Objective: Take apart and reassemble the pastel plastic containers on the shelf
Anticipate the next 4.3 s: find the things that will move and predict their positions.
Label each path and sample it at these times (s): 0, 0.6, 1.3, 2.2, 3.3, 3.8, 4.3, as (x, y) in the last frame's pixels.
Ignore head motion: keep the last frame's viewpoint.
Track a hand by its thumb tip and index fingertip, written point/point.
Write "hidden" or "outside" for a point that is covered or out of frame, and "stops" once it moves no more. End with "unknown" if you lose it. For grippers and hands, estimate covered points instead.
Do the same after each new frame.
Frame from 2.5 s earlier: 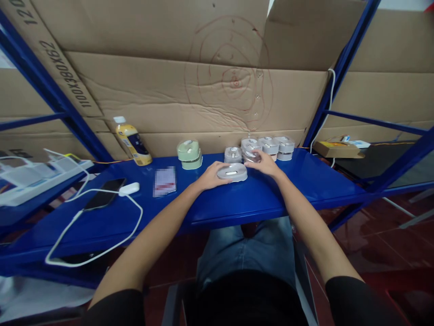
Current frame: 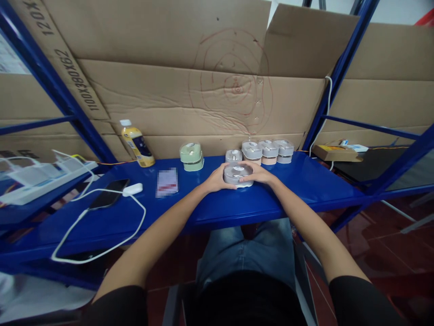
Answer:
grey oval container with clear lid: (238, 175) (237, 175) (236, 176) (222, 177) (217, 159) stops
green oval container with clear lid: (191, 152) (191, 152) (191, 152) (191, 152) (194, 151) (216, 146) (235, 175)
left hand: (237, 189)/(231, 164) (235, 189)/(232, 164) (233, 190)/(231, 166) (220, 190)/(221, 178) (205, 153)/(184, 142) (218, 159)/(207, 139) (234, 187)/(235, 159)
right hand: (240, 182)/(237, 165) (238, 184)/(235, 165) (236, 185)/(234, 166) (230, 180)/(234, 169) (234, 175)/(237, 175) (239, 166)/(242, 163) (237, 189)/(233, 161)

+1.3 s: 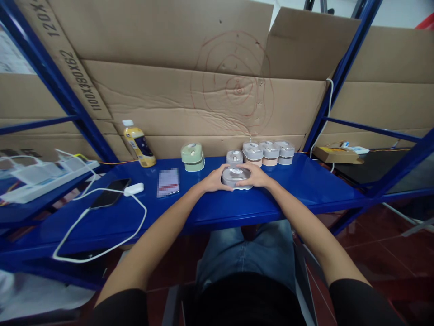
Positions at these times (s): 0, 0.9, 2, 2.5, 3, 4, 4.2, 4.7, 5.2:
grey oval container with clear lid: (237, 177) (223, 178) (218, 160) stops
green oval container with clear lid: (192, 153) (192, 153) (196, 151) (218, 146) (236, 176) (236, 175) (226, 157) (236, 176) (238, 177)
left hand: (234, 191)/(232, 166) (221, 191)/(222, 179) (206, 153)/(186, 143) (219, 160)/(209, 140) (235, 188)/(236, 160) (234, 183)/(236, 176) (223, 165)/(225, 163) (236, 187)/(233, 166) (238, 191)/(232, 163)
right hand: (237, 186)/(235, 167) (231, 180)/(235, 170) (235, 175)/(237, 176) (240, 167)/(243, 164) (238, 190)/(234, 162) (249, 163)/(254, 158) (252, 158)/(257, 157) (243, 180)/(243, 157) (241, 188)/(234, 167)

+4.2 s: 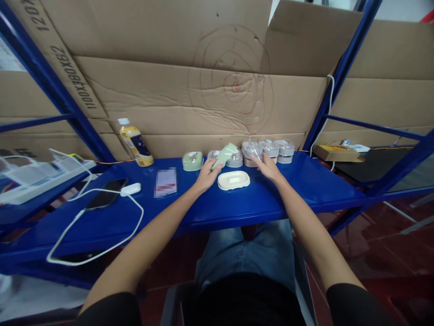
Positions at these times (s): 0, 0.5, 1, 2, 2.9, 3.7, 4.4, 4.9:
green oval container with clear lid: (224, 156) (235, 176) (237, 176) (236, 177) (236, 149) stops
green oval container with clear lid: (193, 160) (193, 160) (193, 160) (193, 160) (193, 160) (195, 150) (239, 180) (239, 177)
left hand: (221, 164)/(224, 162) (235, 186)/(232, 165) (237, 191)/(231, 162) (236, 191)/(235, 167) (246, 152)/(231, 141) (204, 155)/(188, 149) (240, 193)/(240, 164) (237, 185)/(239, 178)
right hand: (251, 157)/(257, 155) (242, 179)/(242, 156) (240, 188)/(233, 166) (239, 187)/(234, 167) (261, 149)/(255, 151) (259, 150)/(254, 155) (240, 193)/(234, 165) (254, 155)/(256, 151)

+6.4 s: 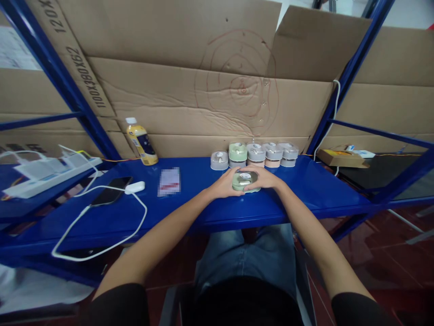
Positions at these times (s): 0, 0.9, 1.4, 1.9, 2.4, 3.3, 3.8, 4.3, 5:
grey oval container with clear lid: (256, 152) (256, 152) (256, 152) (234, 152) stops
grey oval container with clear lid: (219, 160) (219, 160) (222, 163) (200, 165) (198, 165) (194, 166) stops
green oval container with clear lid: (237, 151) (237, 151) (237, 151) (215, 151) stops
green oval container with clear lid: (245, 181) (217, 148) (218, 151) (197, 153) (195, 153) stops
grey oval container with clear lid: (237, 164) (237, 164) (237, 164) (216, 165) stops
peach oval container with clear lid: (256, 164) (256, 164) (256, 164) (234, 166) stops
grey oval container with clear lid: (273, 151) (273, 151) (273, 151) (252, 152) stops
peach oval container with clear lid: (273, 164) (273, 164) (273, 164) (252, 165) stops
grey oval container with clear lid: (289, 150) (289, 150) (279, 151) (269, 151) (266, 151) (240, 177) (244, 178) (243, 171) (245, 177)
grey oval container with clear lid: (288, 163) (288, 163) (278, 163) (269, 164) (265, 164) (267, 159) stops
left hand: (244, 195)/(243, 167) (224, 152)/(208, 147) (218, 146)/(212, 147) (194, 146)/(188, 147) (195, 147)/(182, 146) (239, 191)/(235, 164) (244, 194)/(241, 164) (240, 178)/(242, 175) (244, 187)/(238, 163)
right hand: (245, 190)/(239, 171) (307, 148)/(303, 151) unknown

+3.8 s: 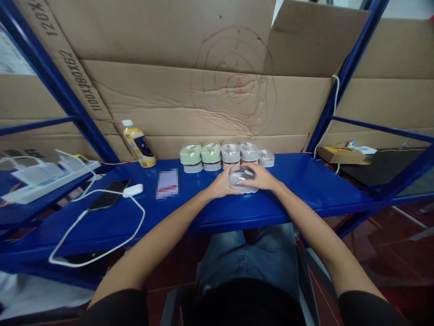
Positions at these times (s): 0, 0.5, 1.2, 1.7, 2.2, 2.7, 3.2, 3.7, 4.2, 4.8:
grey oval container with clear lid: (242, 178) (241, 172) (243, 178) (243, 180) (268, 182) (291, 159) (278, 156) stops
grey oval container with clear lid: (267, 158) (267, 158) (267, 158) (267, 158) (267, 158) (267, 158) (267, 158) (270, 169) (243, 179) (240, 171)
left hand: (244, 194)/(240, 164) (239, 179)/(241, 175) (244, 188)/(237, 163) (246, 194)/(239, 164) (242, 188)/(237, 171) (241, 187)/(239, 175) (240, 188)/(240, 177) (240, 188)/(240, 179) (244, 196)/(239, 163) (238, 177)/(238, 172)
right hand: (240, 184)/(239, 168) (264, 156)/(264, 153) (244, 184)/(241, 165) (239, 191)/(234, 170) (272, 191)/(268, 172) (286, 158)/(298, 154) (273, 155)/(278, 146) (264, 170)/(273, 162) (241, 185)/(239, 165) (262, 152)/(262, 152)

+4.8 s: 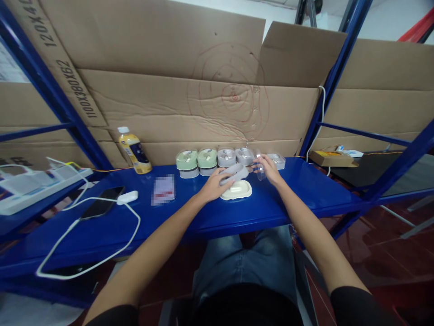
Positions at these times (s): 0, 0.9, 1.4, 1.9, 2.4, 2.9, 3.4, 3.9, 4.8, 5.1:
grey oval container with clear lid: (244, 156) (244, 156) (244, 156) (244, 156) (244, 156) (244, 156) (244, 156) (247, 152) (233, 183) (237, 185)
grey oval container with clear lid: (235, 175) (240, 184) (238, 186) (238, 186) (238, 186) (266, 173) (260, 164) stops
left hand: (234, 181)/(234, 176) (243, 200)/(234, 168) (241, 202)/(234, 168) (241, 202)/(234, 170) (240, 201)/(236, 175) (237, 190)/(235, 179) (237, 190)/(235, 180) (237, 190)/(235, 179) (236, 197)/(234, 169) (237, 194)/(239, 184)
right hand: (256, 157)/(256, 157) (239, 195)/(231, 176) (236, 196)/(227, 179) (235, 196)/(228, 178) (238, 198)/(232, 178) (266, 182)/(271, 167) (253, 159)/(259, 157) (245, 156)/(255, 150) (235, 194)/(227, 174) (253, 164)/(252, 158)

